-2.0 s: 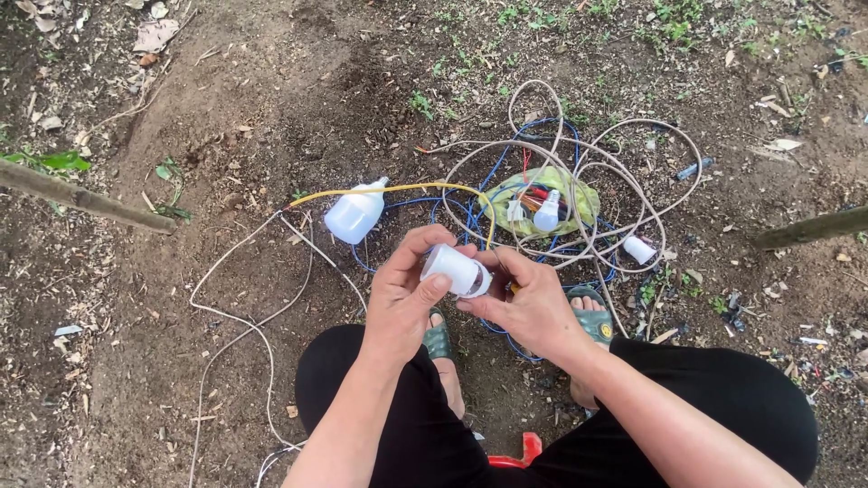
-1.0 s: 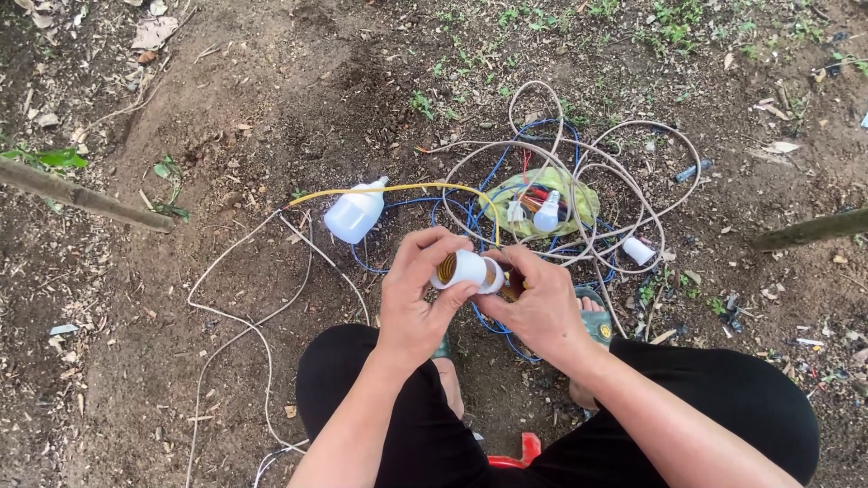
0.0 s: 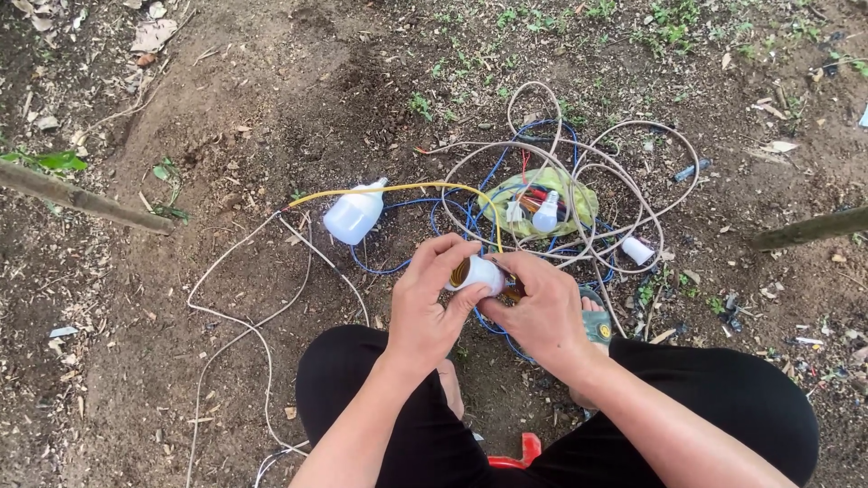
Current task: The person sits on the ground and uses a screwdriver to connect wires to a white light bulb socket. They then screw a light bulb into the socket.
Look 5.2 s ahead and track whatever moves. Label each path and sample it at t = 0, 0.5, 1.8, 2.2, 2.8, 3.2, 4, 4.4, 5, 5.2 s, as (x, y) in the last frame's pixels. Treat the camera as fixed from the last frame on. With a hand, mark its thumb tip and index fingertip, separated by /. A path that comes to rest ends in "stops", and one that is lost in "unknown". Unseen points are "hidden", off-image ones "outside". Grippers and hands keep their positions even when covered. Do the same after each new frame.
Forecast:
red and yellow screwdriver: (513, 291) (510, 298) (511, 285) (511, 284) (511, 286) (519, 291) (524, 289) (523, 293) (520, 299) (520, 310)
left hand: (487, 286)/(477, 245) (482, 291)/(482, 249) (477, 279)/(464, 244) (477, 275)/(462, 241) (481, 276)/(465, 241) (484, 283)/(473, 246) (492, 283)/(486, 249) (492, 288)/(487, 252) (503, 304)/(493, 252) (494, 301)/(488, 254)
right hand: (480, 292)/(490, 261) (484, 303)/(484, 272) (478, 303)/(492, 264) (478, 300)/(488, 267) (479, 302)/(487, 261) (481, 302)/(486, 282) (482, 319)/(491, 276) (488, 312)/(500, 299) (483, 313)/(505, 305) (485, 323)/(502, 323)

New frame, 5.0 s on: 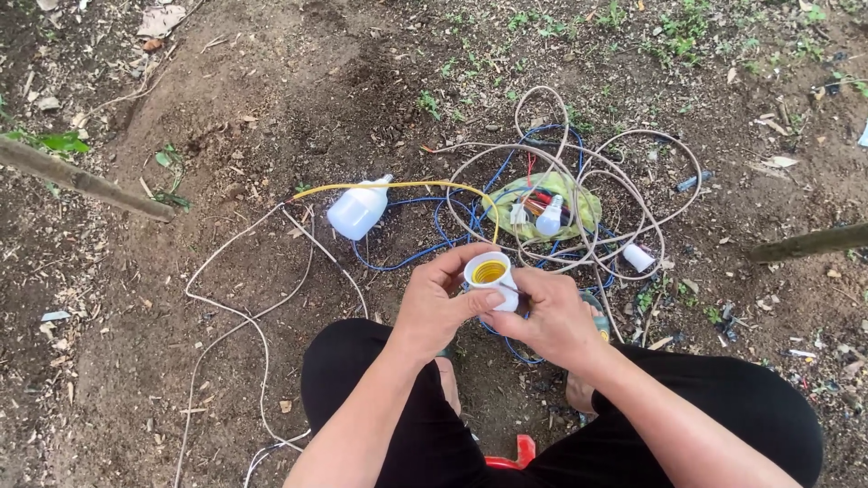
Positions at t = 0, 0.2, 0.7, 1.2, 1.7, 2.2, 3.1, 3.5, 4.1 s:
white light bulb socket: (491, 279) (489, 282) (493, 286) (503, 296) (333, 224) (330, 263) (502, 267) (512, 280) (499, 275)
small white light bulb: (549, 217) (549, 217) (549, 217) (549, 217) (549, 217) (549, 217) (549, 217) (582, 212) (574, 146)
red and yellow screwdriver: (522, 301) (523, 312) (521, 299) (595, 294) (680, 288) (688, 283) (617, 254) (616, 252) (574, 261)
yellow electrical cable: (453, 183) (453, 184) (454, 183) (451, 186) (491, 206) (482, 214) (480, 194) (483, 183) (478, 190)
left hand: (508, 305)/(499, 254) (499, 301)/(494, 255) (504, 308)/(493, 263) (526, 337)/(522, 272) (348, 245)/(339, 186) (368, 290)/(327, 238) (514, 291)/(508, 259) (513, 301)/(516, 267) (510, 294)/(508, 264)
right hand: (486, 314)/(507, 307) (487, 324)/(504, 324) (482, 302)/(505, 314) (487, 332)/(494, 303) (692, 232)/(661, 221) (713, 266)/(687, 248) (576, 264)/(556, 256) (572, 260)/(558, 246) (547, 275)/(548, 228)

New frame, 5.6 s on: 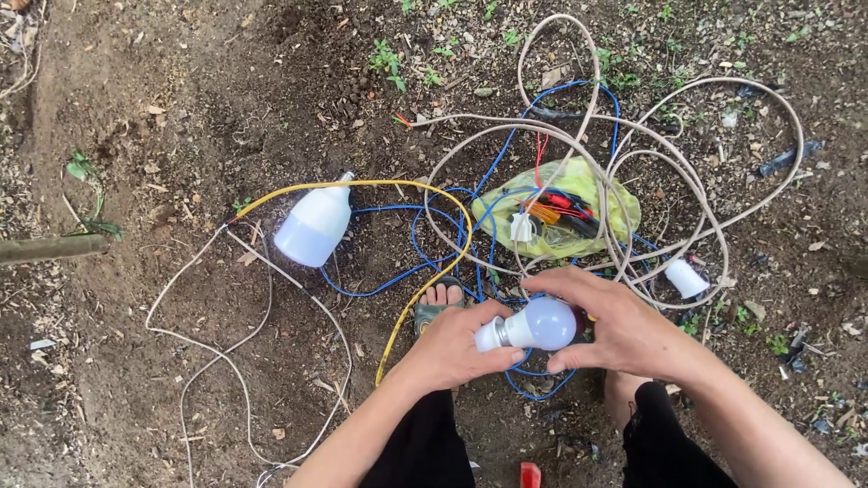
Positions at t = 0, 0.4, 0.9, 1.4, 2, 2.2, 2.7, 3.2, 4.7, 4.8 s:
white light bulb socket: (491, 335) (488, 341) (487, 349) (487, 352) (486, 359) (484, 362) (474, 367) (466, 376) (484, 371) (484, 369)
small white light bulb: (540, 325) (536, 325) (531, 330) (530, 335) (529, 334) (528, 344) (521, 352) (520, 357) (525, 364) (524, 363)
red and yellow screwdriver: (589, 316) (587, 322) (582, 327) (584, 332) (577, 336) (576, 347) (566, 361) (545, 357) stops
yellow electrical cable: (456, 201) (450, 210) (447, 218) (445, 218) (445, 223) (444, 221) (444, 224) stops
left hand: (515, 355)/(509, 325) (515, 362)/(508, 334) (511, 370)/(505, 341) (513, 376)/(506, 346) (504, 392)/(504, 347) (503, 392)/(503, 349) (485, 398)/(494, 362) (476, 411)/(484, 374) (489, 387)/(486, 370) (487, 379)/(482, 364)
right hand: (546, 376)/(528, 286) (548, 371)/(523, 303) (546, 366)/(533, 292) (544, 387)/(522, 303) (536, 365)/(527, 298) (532, 391)/(510, 321) (543, 422)/(519, 299) (518, 397)/(505, 313) (520, 385)/(511, 346) (519, 382)/(511, 343)

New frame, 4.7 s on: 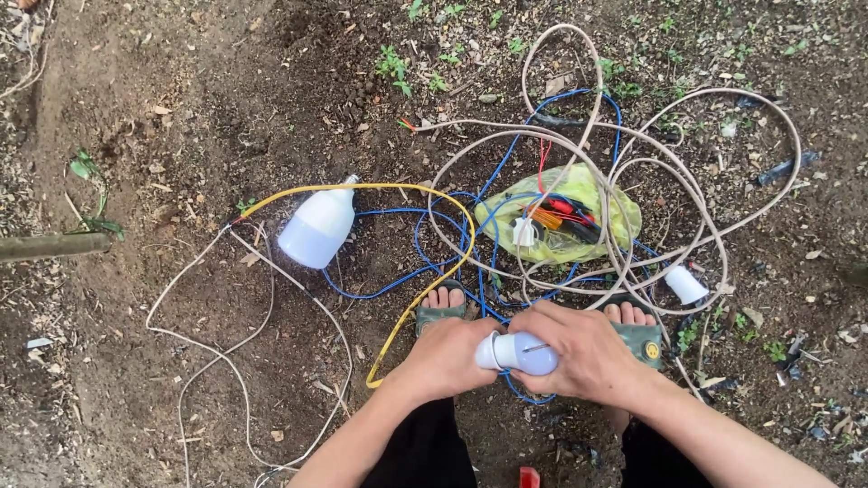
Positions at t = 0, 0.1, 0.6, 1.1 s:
white light bulb socket: (488, 352) (488, 351) (605, 209) hidden
small white light bulb: (529, 352) (528, 352) (676, 218) hidden
red and yellow screwdriver: (545, 346) (544, 344) (687, 271) hidden
yellow electrical cable: (460, 205) (460, 206) (469, 209) (506, 198)
left hand: (493, 368)/(490, 351) (492, 360)/(487, 345) (422, 319)/(422, 299) (353, 279)/(338, 256)
right hand: (524, 368)/(517, 329) (523, 364)/(517, 327) (653, 240)/(661, 206) (625, 323)/(631, 310)

